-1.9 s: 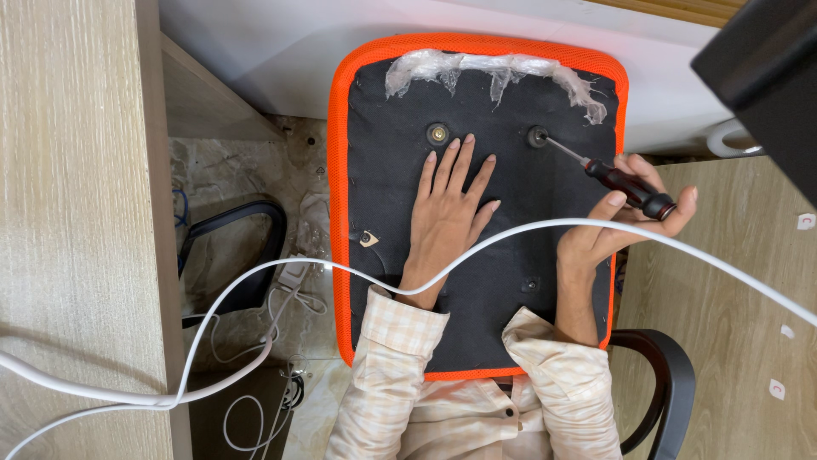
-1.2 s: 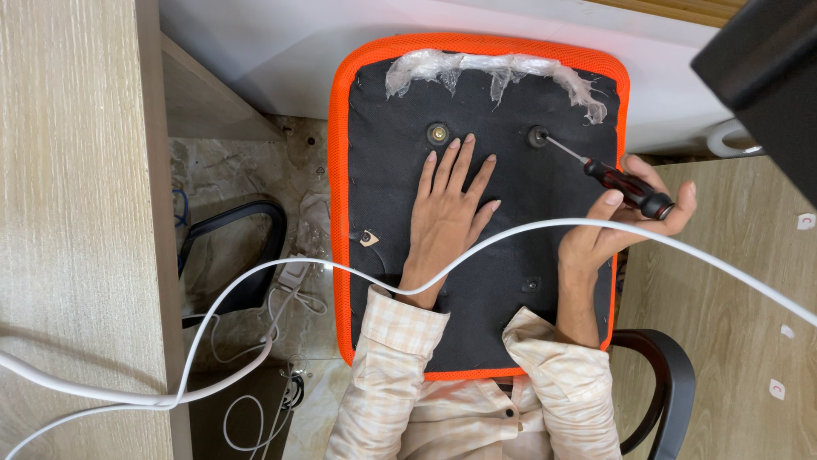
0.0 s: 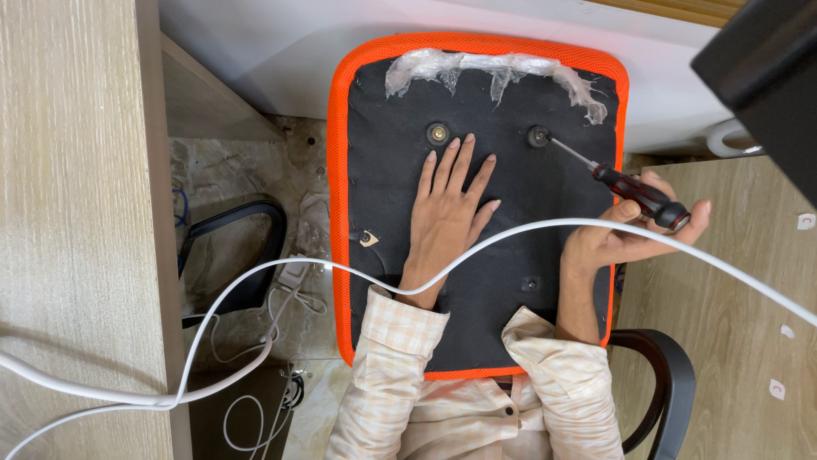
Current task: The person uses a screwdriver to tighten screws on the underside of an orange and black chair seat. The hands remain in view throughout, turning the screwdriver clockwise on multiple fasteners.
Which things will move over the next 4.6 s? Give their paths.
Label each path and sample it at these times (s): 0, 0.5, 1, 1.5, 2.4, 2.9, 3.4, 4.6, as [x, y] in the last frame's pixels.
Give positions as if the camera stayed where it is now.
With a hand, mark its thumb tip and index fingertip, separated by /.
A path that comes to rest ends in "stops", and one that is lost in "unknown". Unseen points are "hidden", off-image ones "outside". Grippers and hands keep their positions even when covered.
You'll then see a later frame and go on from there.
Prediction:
black and red screwdriver: [624, 187] [617, 182] [612, 183] [611, 184] [602, 184] [611, 181] stops
right hand: [636, 206]/[710, 206] [622, 198]/[692, 196] [616, 201]/[683, 195] [612, 204]/[677, 196] [596, 195]/[668, 195] [611, 195]/[690, 199] stops

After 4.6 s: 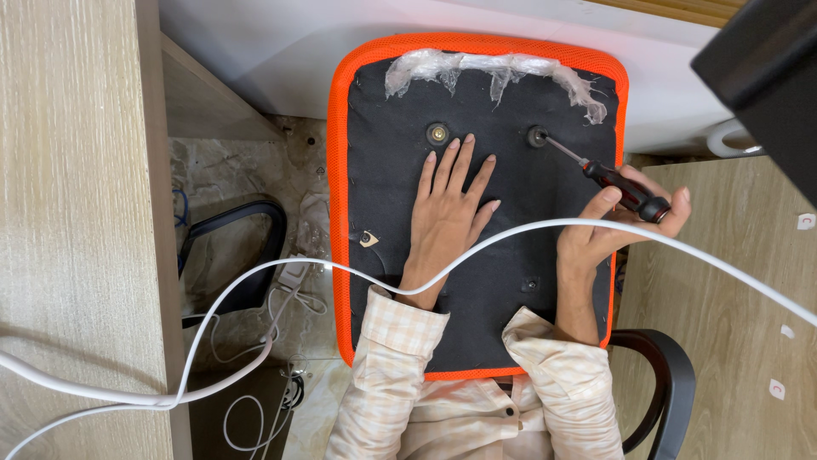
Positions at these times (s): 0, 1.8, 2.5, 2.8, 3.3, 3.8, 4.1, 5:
black and red screwdriver: [613, 181] [610, 183] [614, 155] [617, 130] [621, 147] [619, 171] [624, 167] [621, 173]
right hand: [614, 190]/[686, 196] [612, 203]/[679, 199] [616, 170]/[689, 162] [617, 138]/[689, 115] [615, 152]/[699, 147] [620, 174]/[699, 180] [621, 170]/[704, 182] [616, 174]/[696, 181]

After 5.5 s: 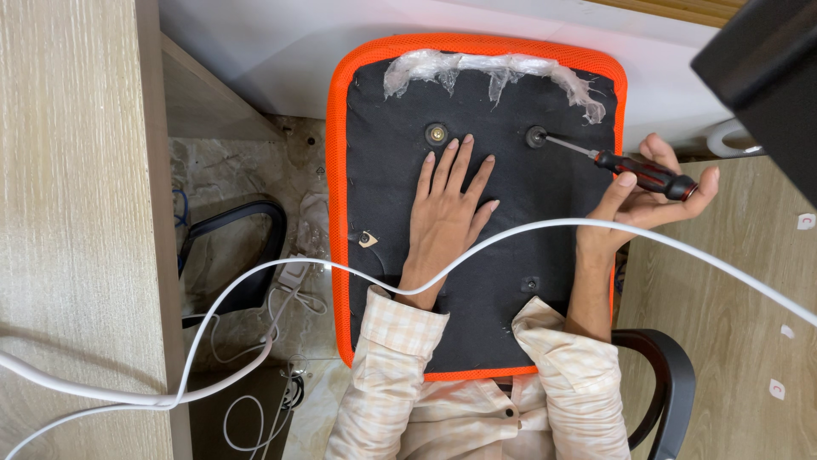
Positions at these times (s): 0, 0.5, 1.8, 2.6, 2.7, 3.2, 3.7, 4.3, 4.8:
black and red screwdriver: [628, 169] [617, 172] [619, 173] [599, 167] [601, 165] [581, 173] [491, 170] [491, 178] [484, 166]
left hand: [498, 202]/[492, 159] [499, 202]/[493, 159] [499, 202]/[492, 159] [499, 202]/[492, 158] [499, 202]/[492, 159] [499, 203]/[493, 158] [481, 195]/[479, 167] stops
right hand: [628, 171]/[706, 177] [610, 177]/[685, 178] [615, 171]/[698, 182] [595, 167]/[663, 163] [598, 166]/[669, 162] [578, 180]/[647, 171] [486, 183]/[530, 173] [488, 190]/[529, 187] [481, 180]/[510, 164]

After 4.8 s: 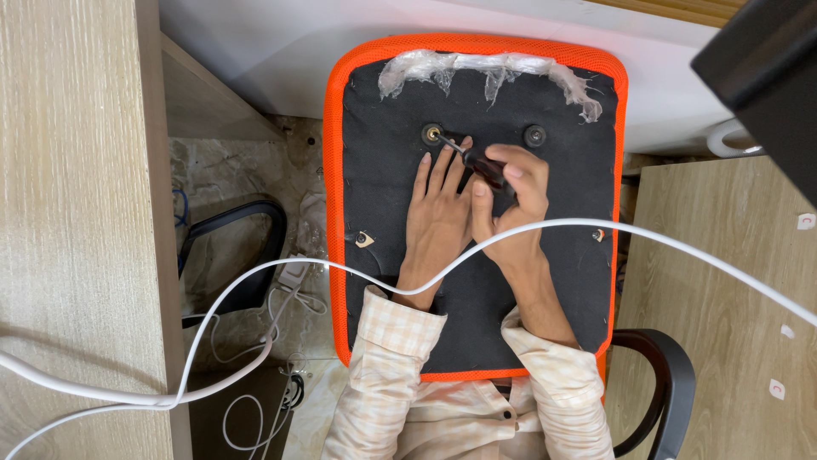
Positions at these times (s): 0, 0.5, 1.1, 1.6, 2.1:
left hand: [483, 194]/[480, 164] [486, 200]/[483, 163] [479, 189]/[473, 158] [451, 171]/[399, 131] [450, 171]/[401, 131]
right hand: [480, 179]/[508, 164] [491, 171]/[530, 151] [493, 171]/[535, 144] [484, 170]/[515, 148] [489, 173]/[519, 152]

